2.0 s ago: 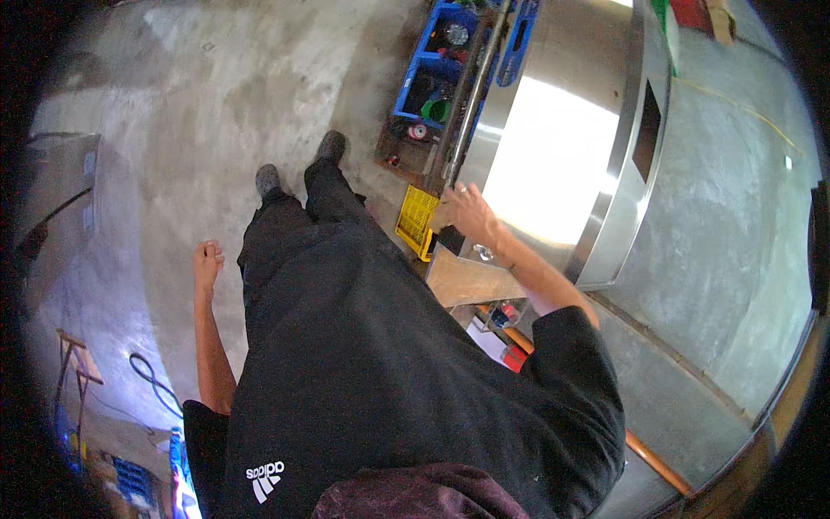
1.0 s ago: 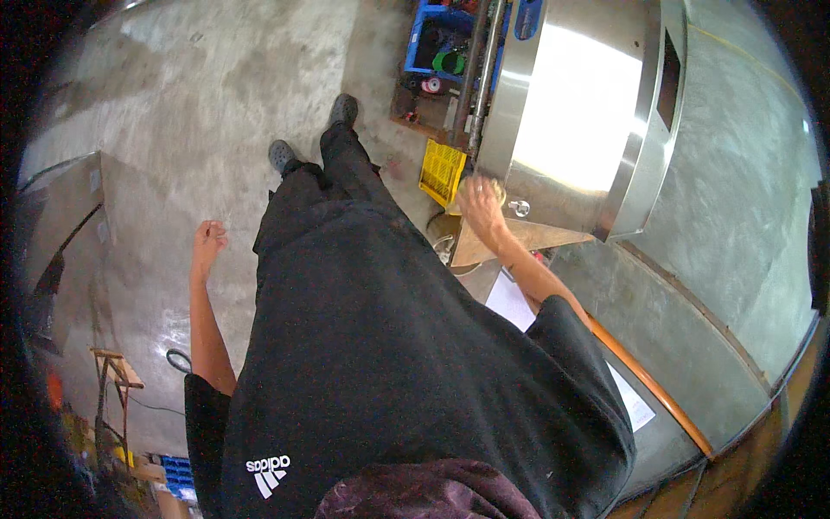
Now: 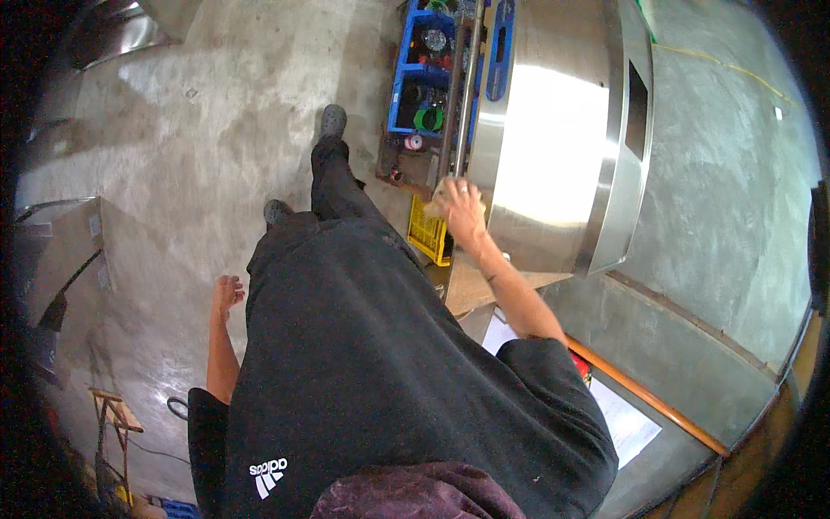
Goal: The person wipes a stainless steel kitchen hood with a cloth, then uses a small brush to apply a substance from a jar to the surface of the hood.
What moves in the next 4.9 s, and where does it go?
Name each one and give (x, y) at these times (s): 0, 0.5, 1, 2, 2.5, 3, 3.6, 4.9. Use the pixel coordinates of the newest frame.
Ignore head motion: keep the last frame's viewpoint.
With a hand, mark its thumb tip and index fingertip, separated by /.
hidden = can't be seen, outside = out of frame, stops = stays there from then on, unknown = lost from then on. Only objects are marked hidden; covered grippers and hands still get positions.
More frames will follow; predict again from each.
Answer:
stainless steel kitchen hood: (558, 136) (558, 136) (558, 136) (558, 136) (558, 136) (558, 136) outside (678, 168)
tan cloth: (449, 204) (487, 33) (471, 60) (441, 50) (379, 109) (386, 115) (448, 20) (630, 213)
left hand: (231, 273)/(237, 276) (244, 210)/(251, 215) (270, 206)/(275, 213) outside (482, 48)/(475, 55) (476, 62)/(473, 50) outside (759, 58)/(758, 73)
right hand: (446, 210)/(439, 197) (487, 39)/(478, 39) (470, 72)/(468, 68) (443, 39)/(449, 38) (401, 100)/(392, 117) (414, 121)/(407, 126) (498, 43)/(482, 38) (651, 246)/(641, 227)

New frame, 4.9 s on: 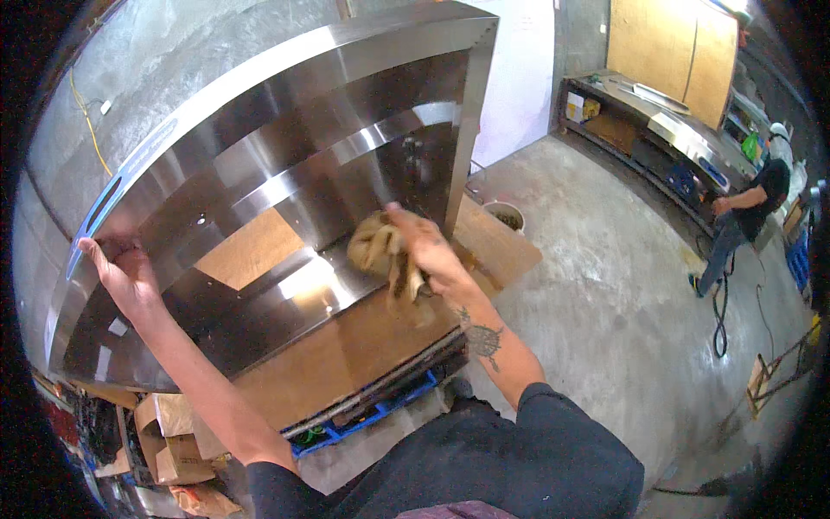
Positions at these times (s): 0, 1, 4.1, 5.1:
tan cloth: (383, 250) (406, 24) (439, 247) (447, 266)
left hand: (86, 245)/(99, 226) (97, 183)/(108, 177) unknown
right hand: (391, 210)/(374, 219) (398, 22)/(410, 11) (429, 260)/(444, 246) (446, 250)/(464, 241)

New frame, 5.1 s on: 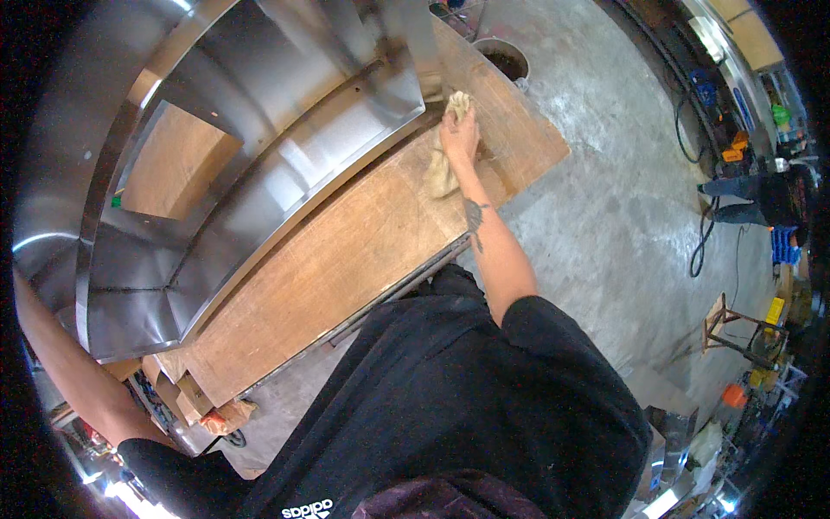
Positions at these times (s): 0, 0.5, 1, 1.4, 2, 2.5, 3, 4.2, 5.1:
stainless steel kitchen hood: hidden hidden hidden (187, 115) (187, 117) (181, 112) (165, 138) stops
tan cloth: (451, 136) (445, 154) (391, 223) (354, 99) (201, 55) (194, 51) outside (87, 299) (207, 86)
right hand: (451, 115)/(477, 103) (427, 131)/(449, 121) (372, 207)/(372, 187) (332, 76)/(342, 45) (177, 76)/(177, 45) (184, 88)/(158, 82) outside (97, 294)/(86, 299) (192, 81)/(205, 52)

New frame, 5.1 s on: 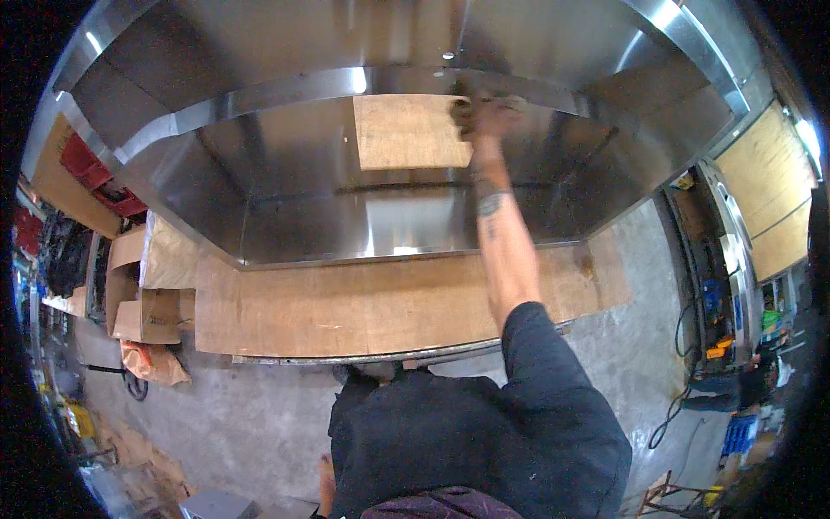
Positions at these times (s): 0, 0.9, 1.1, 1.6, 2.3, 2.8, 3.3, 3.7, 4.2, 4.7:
stainless steel kitchen hood: (402, 123) (402, 123) (402, 123) (402, 123) (402, 123) (402, 123) (402, 123) (399, 141) (392, 170) (401, 188)
tan cloth: (477, 114) (88, 50) (117, 34) (224, 179) (274, 254) (357, 292) (452, 395) (483, 407) (516, 366) (508, 289)
left hand: (326, 445)/(327, 449) (336, 452)/(335, 453) (307, 451)/(312, 451) (319, 462)/(322, 464) (342, 480)/(349, 479) (353, 485)/(357, 488) (322, 285)/(320, 279) (388, 266)/(385, 246) (389, 272)/(388, 261) (382, 317)/(390, 303)

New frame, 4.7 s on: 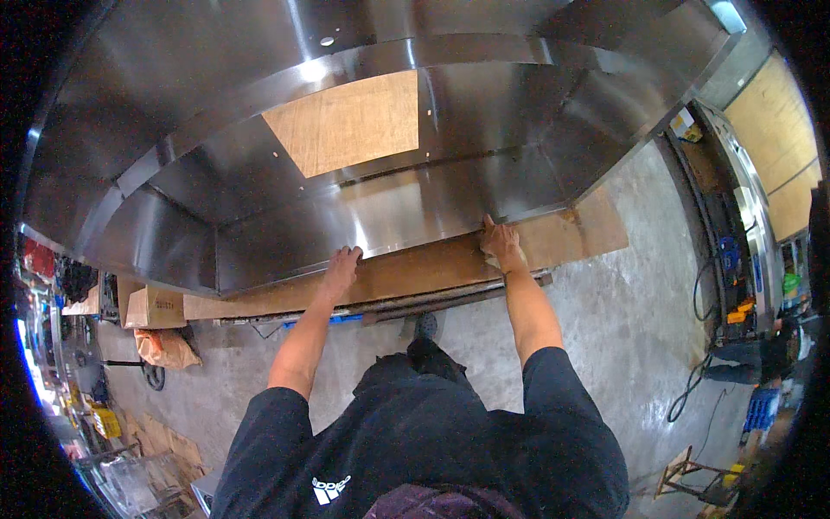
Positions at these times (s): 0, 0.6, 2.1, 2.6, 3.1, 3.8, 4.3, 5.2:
stainless steel kitchen hood: (357, 136) (358, 158) (582, 145) stops
tan cloth: (492, 241) (490, 275) (393, 234) hidden hidden hidden hidden hidden
small white rag: hidden hidden (593, 202) (593, 202) (592, 200) (595, 184) (596, 169) (599, 160)
left hand: (351, 267)/(358, 252) (345, 279)/(353, 267) (512, 345)/(507, 343) (561, 345)/(556, 343) (558, 141)/(547, 138) (553, 137)/(541, 132) stops
right hand: (483, 235)/(485, 208) (481, 263)/(492, 245) (633, 305)/(627, 306) (634, 285)/(633, 286) (594, 219)/(590, 214) (594, 201)/(594, 198) (589, 180)/(587, 179) (594, 159)/(594, 169)

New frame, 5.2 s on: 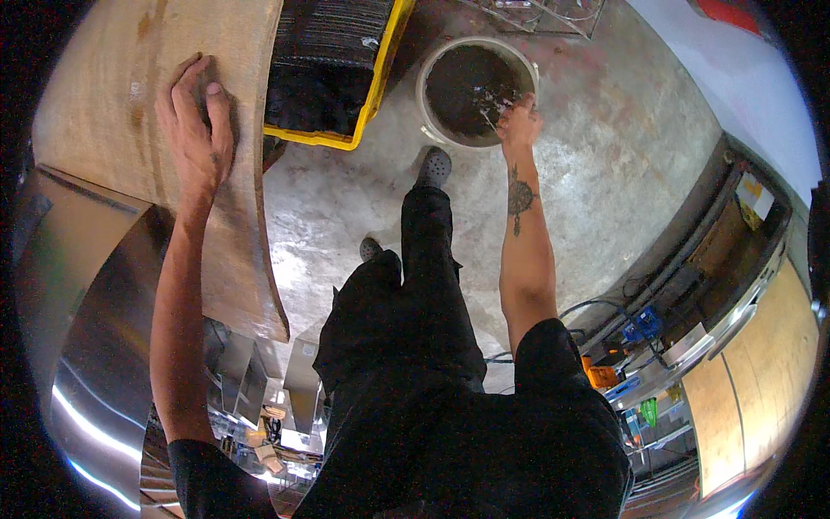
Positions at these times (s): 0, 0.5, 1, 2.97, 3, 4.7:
left hand: (213, 85)/(207, 58) (214, 87)/(206, 61) (212, 86)/(205, 61) (216, 88)/(207, 60) (216, 87)/(207, 60) (373, 363)/(380, 359)
right hand: (530, 91)/(513, 106) (529, 98)/(513, 104) (517, 101)/(514, 98) (530, 102)/(525, 105) (530, 103)/(526, 106) (338, 259)/(339, 224)

